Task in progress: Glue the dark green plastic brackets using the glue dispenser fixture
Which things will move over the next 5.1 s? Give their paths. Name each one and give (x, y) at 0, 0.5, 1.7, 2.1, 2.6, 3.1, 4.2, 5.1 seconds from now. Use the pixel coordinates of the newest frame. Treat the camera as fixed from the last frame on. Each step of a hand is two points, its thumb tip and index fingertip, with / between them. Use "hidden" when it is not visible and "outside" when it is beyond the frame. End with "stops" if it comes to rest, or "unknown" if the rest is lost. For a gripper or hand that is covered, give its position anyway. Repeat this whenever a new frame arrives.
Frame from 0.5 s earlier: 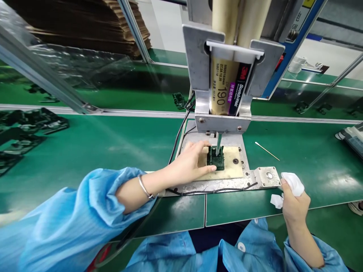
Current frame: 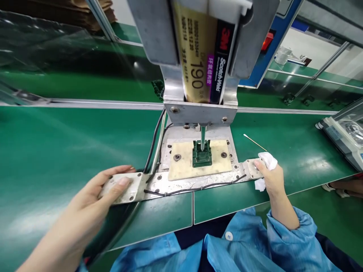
left hand: (132, 176)/(132, 169) (128, 173)/(127, 170) (128, 176)/(126, 171) (129, 176)/(126, 171) (129, 176)/(126, 171) (130, 176)/(126, 171) (130, 176)/(127, 170) (208, 161)/(204, 151)

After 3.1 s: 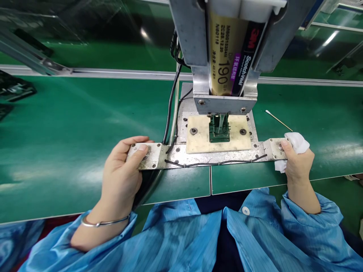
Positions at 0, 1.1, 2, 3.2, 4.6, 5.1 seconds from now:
white tissue: (297, 144) (296, 143) (294, 144) (255, 224) hidden hidden
dark green plastic bracket: (219, 129) (219, 129) (219, 134) (235, 207) (155, 53) (167, 54)
dark green plastic bracket: hidden (48, 44) (48, 44) (48, 44) (48, 44) (48, 30)
left hand: (149, 144)/(146, 140) (149, 144)/(147, 139) (227, 134)/(222, 124) (232, 247)/(238, 211) (146, 39)/(141, 34) (66, 23)/(41, 29)
right hand: (281, 141)/(286, 137) (280, 141)/(287, 137) (280, 141)/(285, 138) (242, 221)/(247, 230) unknown

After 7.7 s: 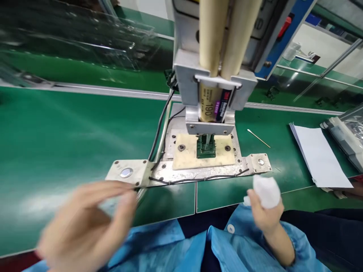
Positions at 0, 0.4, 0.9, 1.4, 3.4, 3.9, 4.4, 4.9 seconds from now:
white tissue: (265, 191) (211, 232) (214, 230) (214, 232) hidden (284, 170) (285, 169) (258, 224)
dark green plastic bracket: (206, 147) (206, 147) (206, 147) (206, 147) (206, 147) (206, 147) (206, 149) (206, 196)
left hand: (145, 201)/(143, 193) (211, 243)/(227, 223) (210, 225)/(217, 227) (213, 234)/(217, 236) (107, 168)/(110, 162) (173, 160)/(168, 140) (215, 153)/(211, 141) (211, 213)/(211, 175)
right hand: (247, 191)/(253, 182) (205, 247)/(193, 236) (211, 245)/(199, 226) (207, 257)/(196, 226) unknown

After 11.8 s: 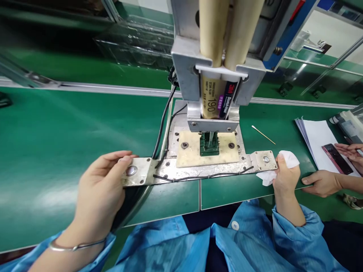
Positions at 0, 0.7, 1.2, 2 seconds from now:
left hand: (130, 153)/(135, 152) (129, 154)/(135, 153) (131, 153)/(134, 154) (135, 158)/(131, 155)

